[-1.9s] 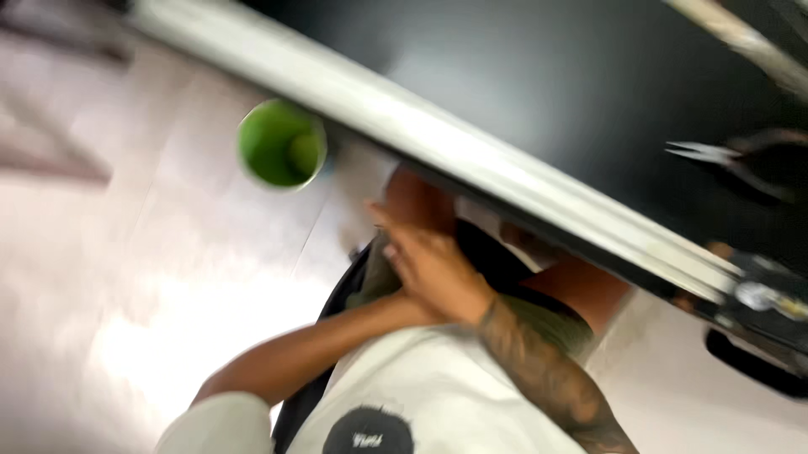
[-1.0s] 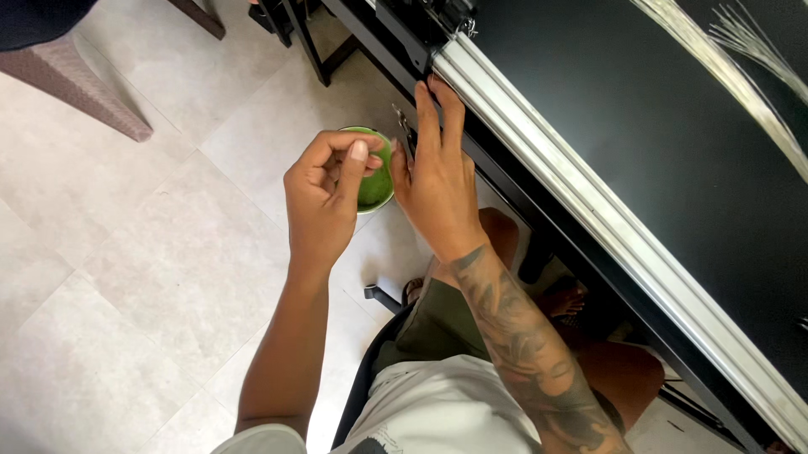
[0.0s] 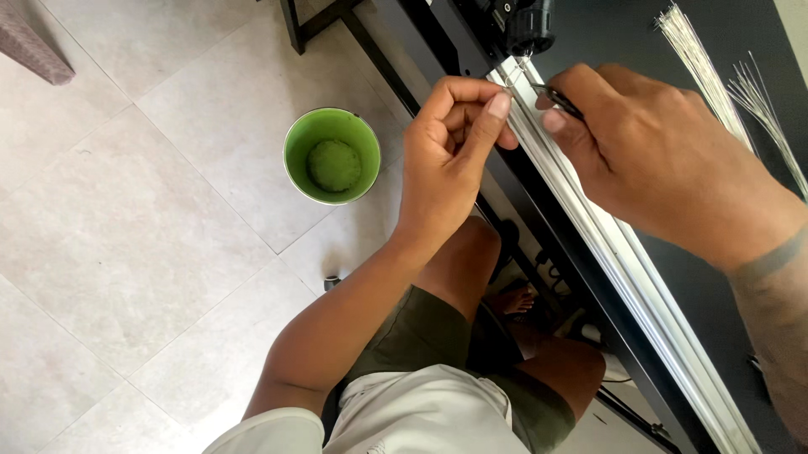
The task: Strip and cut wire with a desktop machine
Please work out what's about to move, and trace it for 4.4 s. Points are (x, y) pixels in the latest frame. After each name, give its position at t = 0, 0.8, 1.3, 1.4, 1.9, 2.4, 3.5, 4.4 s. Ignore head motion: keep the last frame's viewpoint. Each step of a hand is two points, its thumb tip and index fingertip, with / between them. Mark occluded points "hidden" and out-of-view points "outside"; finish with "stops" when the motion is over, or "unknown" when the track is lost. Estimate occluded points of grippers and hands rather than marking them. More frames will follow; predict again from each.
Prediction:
black flush cutters: (561, 101) (536, 100) (546, 103) (546, 103) (544, 104) (531, 99) hidden (698, 239)
thin wire offcut: (509, 91) (473, 207) (478, 209) (481, 205) (480, 202) (477, 205) hidden hidden
left hand: (505, 103)/(507, 105) (508, 106)/(512, 111) (503, 97)/(509, 106) (507, 100)/(512, 115) (503, 98)/(510, 113) (508, 101)/(504, 112) (416, 106)/(430, 124) (683, 291)/(676, 297)
right hand: (557, 117)/(564, 107) (533, 124)/(560, 132) (537, 118)/(567, 123) (537, 115)/(568, 125) (536, 117)/(566, 122) (538, 112)/(554, 147) (766, 231)/(751, 229) (713, 40)/(719, 46)

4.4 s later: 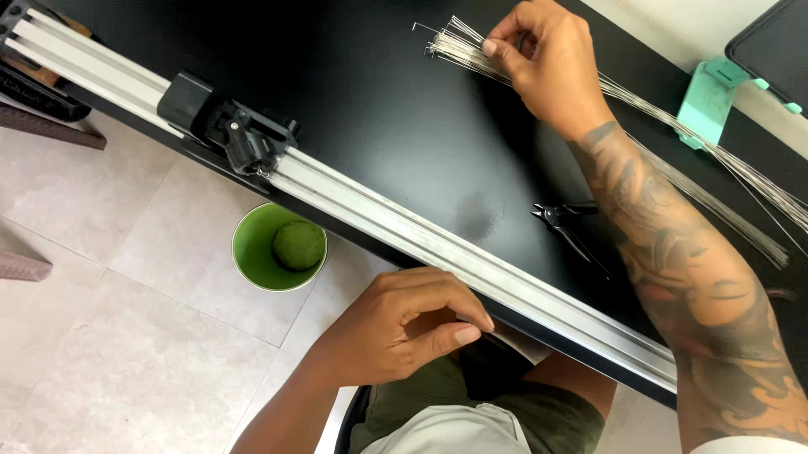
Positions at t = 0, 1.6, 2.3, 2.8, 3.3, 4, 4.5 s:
thin silver wire strands: hidden hidden hidden (610, 400) (599, 371) (459, 371) (372, 262)
right hand: (489, 47)/(493, 51) (669, 185)/(660, 177) (639, 139)/(625, 135) (627, 424)/(651, 363) (608, 374)/(605, 374) (461, 387)/(452, 351) (319, 167)/(315, 171)

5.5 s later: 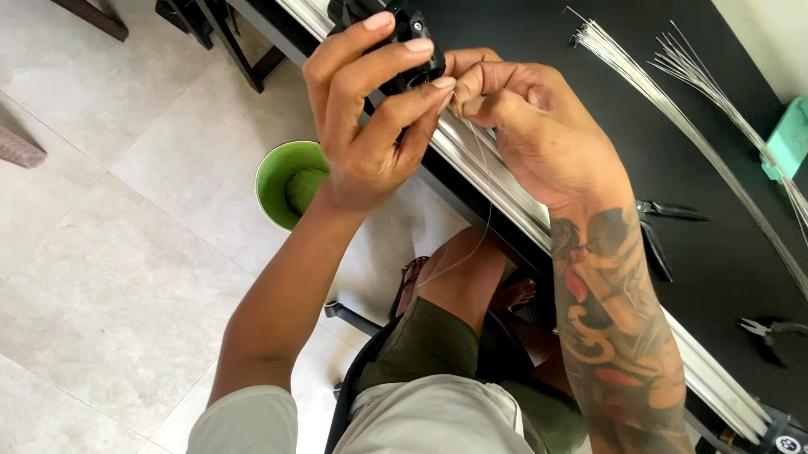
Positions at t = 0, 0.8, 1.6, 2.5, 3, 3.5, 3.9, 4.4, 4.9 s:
flat-nose pliers: (778, 335) (778, 335) (778, 335) (636, 199) (508, 124) (505, 131) (509, 121) (548, 85) (534, 110)
thin silver wire strands: (487, 202) (480, 118) hidden hidden (487, 197) (497, 199) (501, 215) (509, 187) (523, 240)
left hand: (439, 77)/(445, 78) (455, 32)/(443, 84) (464, 73)/(452, 95) (452, 99)/(462, 97) (460, 84)/(456, 89) (470, 80)/(462, 83) (453, 100)/(443, 108) (424, 65)/(453, 98) (481, 64)/(452, 103)
right hand: (467, 99)/(461, 117) (493, 87)/(503, 93) (605, 134)/(597, 137) (649, 222)/(632, 168) (523, 139)/(501, 98) (505, 140)/(504, 117) (502, 131)/(531, 117) (520, 142)/(504, 135) (494, 115)/(510, 121)

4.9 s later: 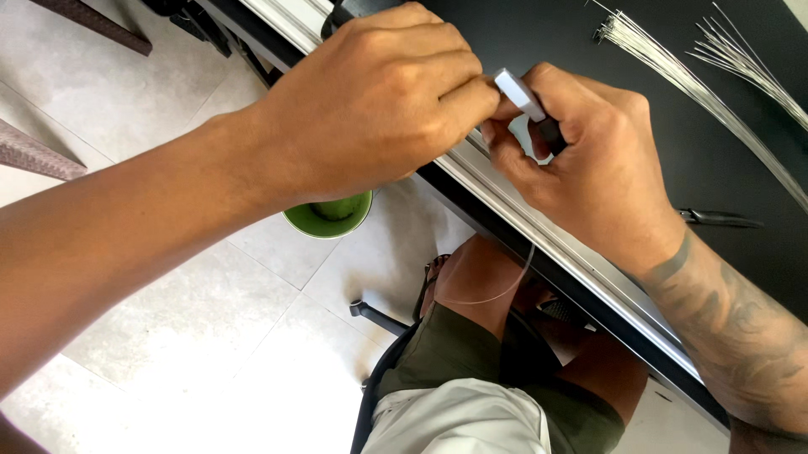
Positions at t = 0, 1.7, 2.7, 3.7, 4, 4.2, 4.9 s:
flat-nose pliers: (538, 116) outside outside stops
thin silver wire strands: (528, 259) outside outside outside outside outside outside
left hand: (474, 71)/(444, 115) outside outside outside outside outside outside
right hand: (496, 121)/(512, 128) outside outside outside outside outside outside

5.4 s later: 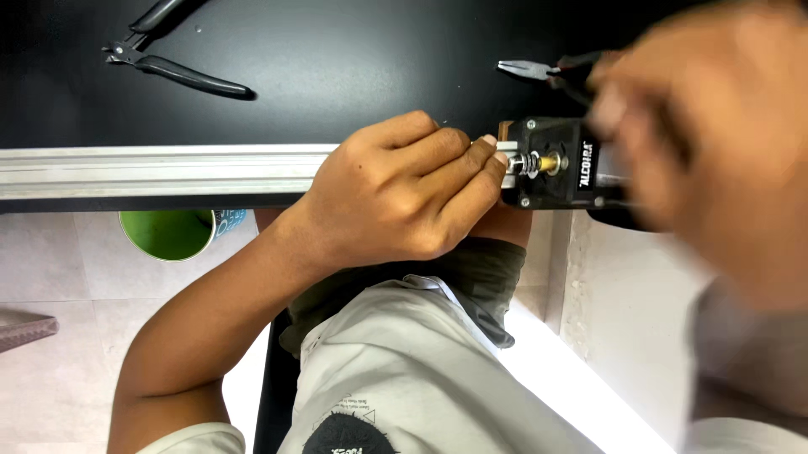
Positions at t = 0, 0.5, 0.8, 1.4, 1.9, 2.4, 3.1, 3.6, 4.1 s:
flat-nose pliers: (558, 74) (638, 25) (529, 268) (477, 231) (484, 230) (471, 235) (456, 242) (454, 242) (482, 55)
left hand: (500, 153)/(488, 164) (503, 135)/(486, 165) (494, 145)/(485, 161) (492, 178)/(487, 164) (496, 175)/(484, 166) (476, 151)/(485, 154) (535, 201)/(493, 186) (502, 222)/(484, 166) (482, 349)/(486, 327)
right hand: (585, 92)/(595, 59) (557, 119)/(598, 81) (527, 267)/(518, 280) (475, 225)/(449, 233) (474, 225)/(455, 237) (446, 226)/(429, 239) (473, 223)/(445, 241) (468, 219)/(446, 240) (497, 53)/(520, 25)

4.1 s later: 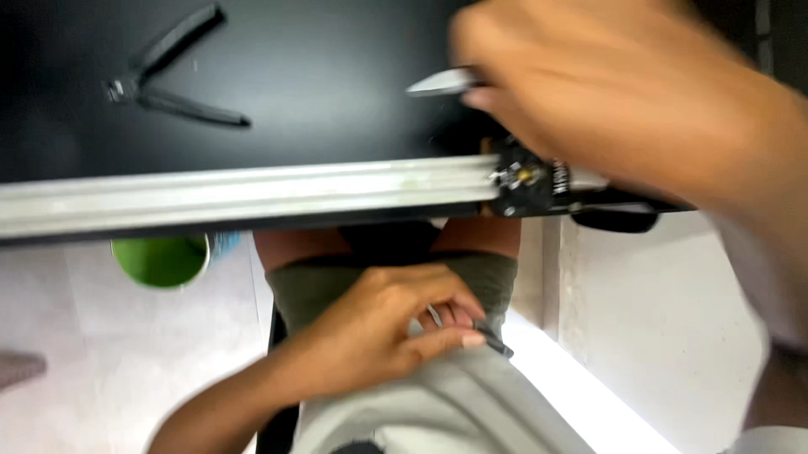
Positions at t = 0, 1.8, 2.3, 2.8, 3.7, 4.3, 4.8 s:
flat-nose pliers: (461, 81) hidden (435, 42) stops
fine silver wire: hidden (658, 187) hidden hidden (505, 269) (481, 176) (481, 175)
right hand: (474, 79)/(493, 54) (599, 230)/(597, 227) unknown

